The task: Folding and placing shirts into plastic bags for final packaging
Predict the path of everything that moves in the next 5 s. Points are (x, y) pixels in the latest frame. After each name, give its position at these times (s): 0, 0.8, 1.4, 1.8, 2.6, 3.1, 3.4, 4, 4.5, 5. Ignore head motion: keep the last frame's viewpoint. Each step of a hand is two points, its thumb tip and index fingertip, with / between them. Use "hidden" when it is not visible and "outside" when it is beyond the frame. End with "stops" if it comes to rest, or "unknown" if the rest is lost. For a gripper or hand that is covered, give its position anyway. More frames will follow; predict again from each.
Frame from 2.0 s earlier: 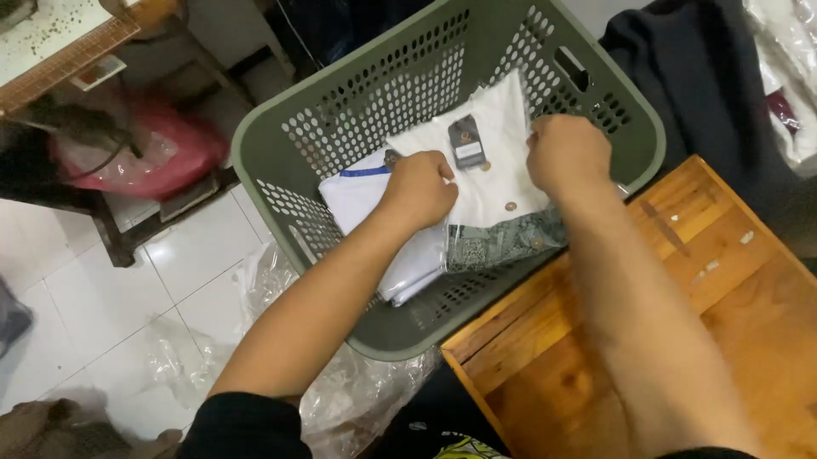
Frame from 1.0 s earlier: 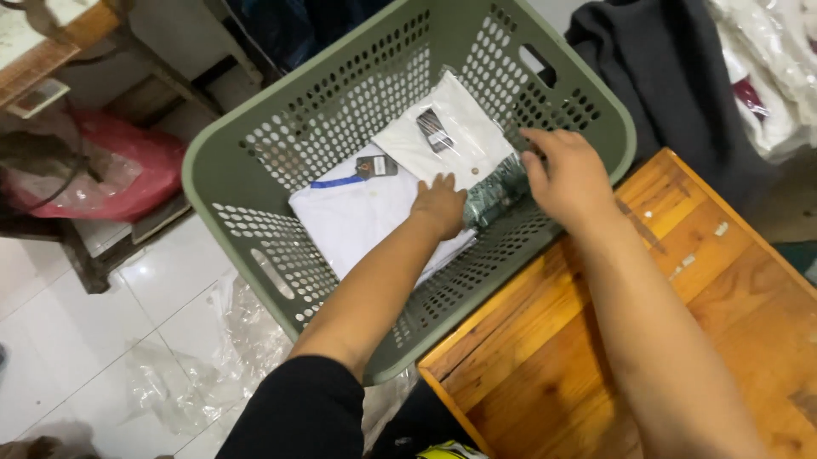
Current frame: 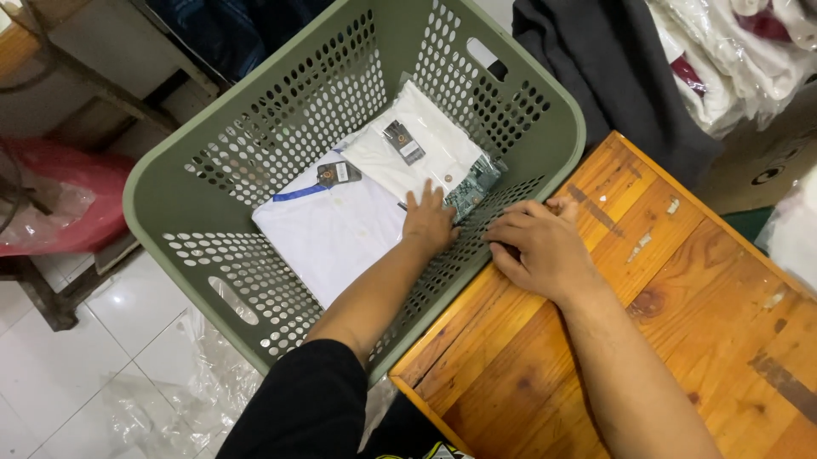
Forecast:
bagged white shirt with green trim: (425, 153) (485, 175) stops
folded white shirt with green trim: hidden hidden outside outside outside outside outside outside (758, 427) (786, 445)
clear plastic shirt bag: hidden hidden outside outside outside outside outside outside (758, 427) (786, 445)
left hand: (463, 230)/(453, 212) (440, 200)/(441, 191) (616, 341)/(622, 308) outside outside outside outside (748, 416)/(718, 375) (706, 360)/(698, 353) (689, 352)/(683, 354)
right hand: (492, 243)/(490, 242) (489, 243)/(490, 240) (522, 359)/(525, 323) outside outside outside outside outside outside outside

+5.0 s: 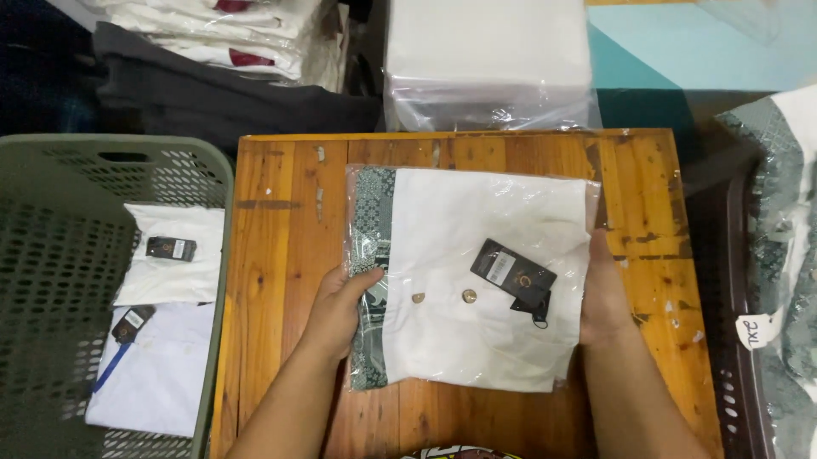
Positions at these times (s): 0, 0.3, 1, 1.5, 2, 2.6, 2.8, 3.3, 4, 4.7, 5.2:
folded white shirt with green trim: (470, 278) (474, 279) (419, 277) (422, 273) (430, 270) (448, 284) (446, 282) (458, 276) stops
clear plastic shirt bag: (470, 278) (478, 278) (443, 276) (452, 276) (442, 273) (446, 289) (442, 289) (304, 297) outside (339, 311) (387, 305)
left hand: (381, 266)/(389, 267) (378, 268)/(387, 269) (331, 254)/(340, 240) (337, 256)/(344, 241) (331, 249)/(324, 237) (351, 280)/(359, 275) (331, 262)/(345, 257) (170, 303)/(189, 294) outside (124, 329)/(241, 280) (288, 299)/(301, 303)
right hand: (587, 213)/(528, 207) (619, 219)/(540, 211) (648, 244)/(650, 235) (614, 265)/(597, 255) (609, 226)/(551, 240) (517, 269)/(541, 252) (520, 268)/(533, 264) (541, 260)/(553, 265) (370, 370)/(429, 228) (406, 266)/(408, 269) (466, 264)/(463, 258)

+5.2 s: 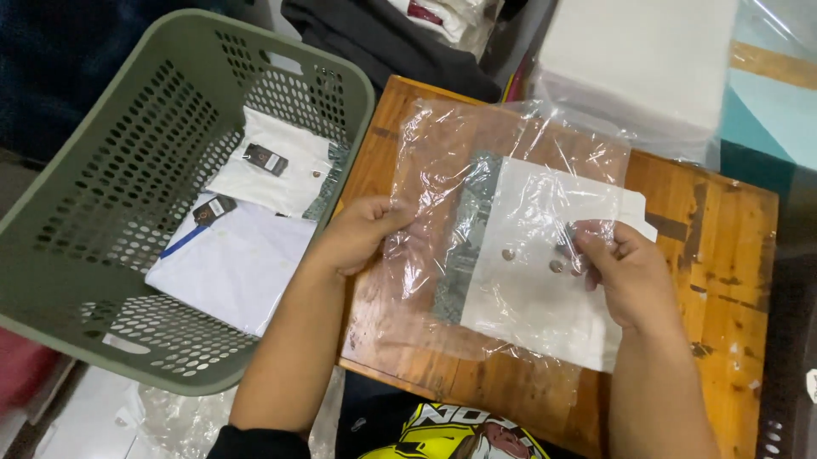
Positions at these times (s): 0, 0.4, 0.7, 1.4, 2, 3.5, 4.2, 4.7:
clear plastic shirt bag: (495, 249) (505, 248) (510, 240) (503, 278) (504, 266) (496, 270) (501, 266) (505, 268)
left hand: (413, 213)/(418, 223) (411, 218)/(421, 199) (410, 211)/(420, 208) (422, 231)/(429, 197) (491, 265)/(494, 221) (475, 312)/(479, 247) (509, 275)/(509, 230) (513, 275)/(502, 231)
right hand: (581, 234)/(575, 231) (592, 248)/(593, 243) (604, 245)/(597, 236) (594, 262)/(598, 234) (507, 312)/(538, 225) (491, 297)/(515, 243) (509, 278)/(524, 235) (504, 279)/(521, 235)

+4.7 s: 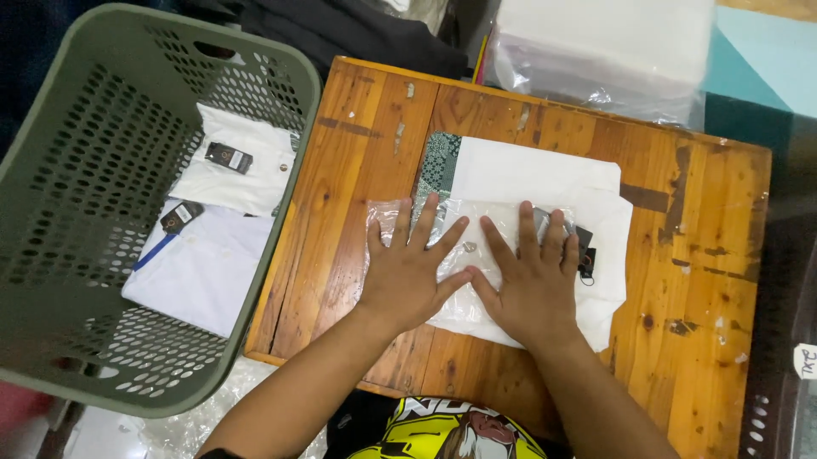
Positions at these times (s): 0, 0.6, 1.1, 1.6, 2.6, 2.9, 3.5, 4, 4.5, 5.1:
clear plastic shirt bag: (468, 261) (473, 267) (482, 278) (483, 281) (476, 280) (476, 278) (511, 265) (463, 259) (451, 261) (446, 249)
left hand: (474, 271)/(464, 223) (418, 268)/(398, 218) (452, 304)/(458, 258) (494, 293)/(483, 233) (472, 303)/(477, 236) (479, 305)/(487, 236) (495, 299)/(501, 248) (485, 313)/(470, 267) (481, 332)/(473, 262) (412, 290)/(387, 251)
right hand: (470, 272)/(486, 223) (541, 261)/(581, 220) (556, 255)/(582, 245) (560, 257)/(591, 236) (574, 257)/(573, 232) (567, 245)/(568, 223) (609, 227)/(609, 209) (508, 274)/(486, 218) (437, 270)/(450, 204) (418, 248)/(441, 205)

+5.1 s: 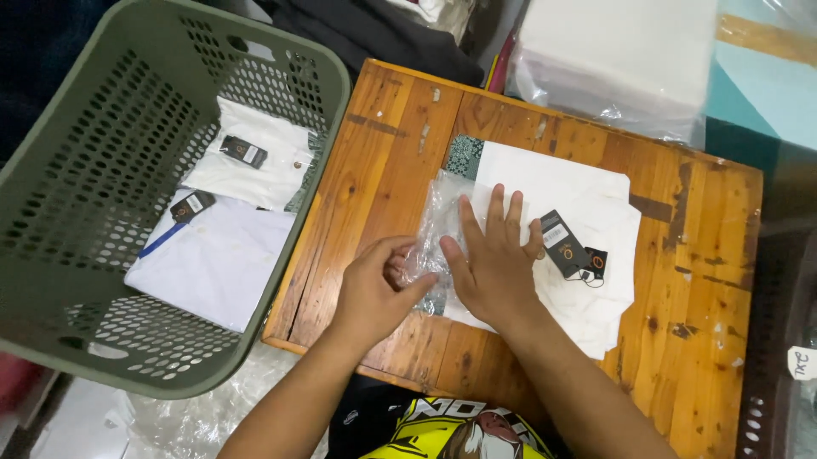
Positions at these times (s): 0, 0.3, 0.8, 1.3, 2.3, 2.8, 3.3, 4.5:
clear plastic shirt bag: (470, 242) (468, 246) (468, 260) (471, 262) (485, 220) (477, 242) (480, 235) (495, 249)
left hand: (435, 279)/(411, 242) (423, 272)/(419, 250) (420, 287)/(411, 236) (423, 212)/(425, 205) (426, 202)/(425, 196) (425, 247)/(415, 239) (419, 251)/(409, 218) (444, 275)/(441, 234)
right hand: (445, 238)/(464, 202) (466, 252)/(465, 212) (427, 294)/(439, 226) (435, 330)/(434, 245) (469, 275)/(461, 234) (472, 301)/(470, 235) (492, 285)/(483, 237) (465, 255)/(498, 215)

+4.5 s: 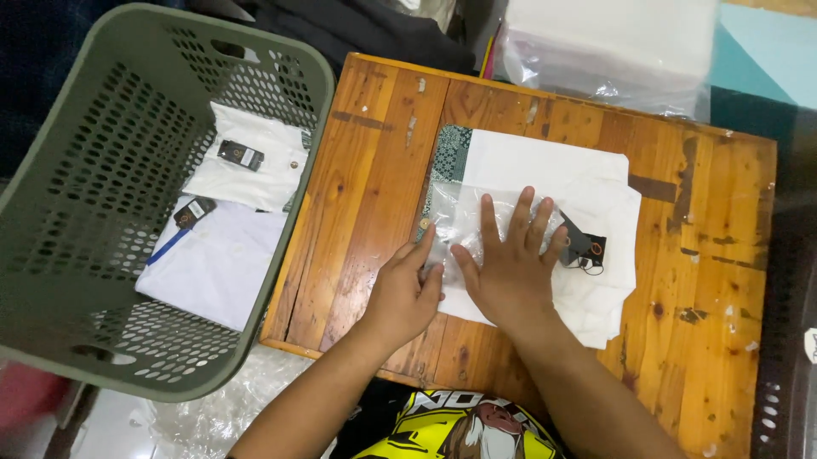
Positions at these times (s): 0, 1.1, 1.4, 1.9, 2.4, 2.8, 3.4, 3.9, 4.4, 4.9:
clear plastic shirt bag: (485, 238) (493, 238) (487, 238) (500, 245) (417, 256) (267, 362) (191, 408) (227, 395) (232, 381) (231, 375)
left hand: (434, 269)/(429, 226) (500, 250)/(479, 199) (491, 244)/(472, 203) (444, 245)/(440, 237) (373, 297)/(367, 288) (234, 400)/(244, 388) (191, 416)/(131, 440) (232, 389)/(221, 379) (240, 369)/(227, 352) (235, 363)/(225, 346)
right hand: (455, 246)/(489, 203) (461, 253)/(489, 205) (463, 262)/(478, 207) (533, 209)/(560, 176) (450, 254)/(452, 219) (309, 343)/(295, 298) (258, 416)/(232, 408) (266, 407)/(251, 395) (260, 444)/(226, 428) (302, 432)/(268, 406)

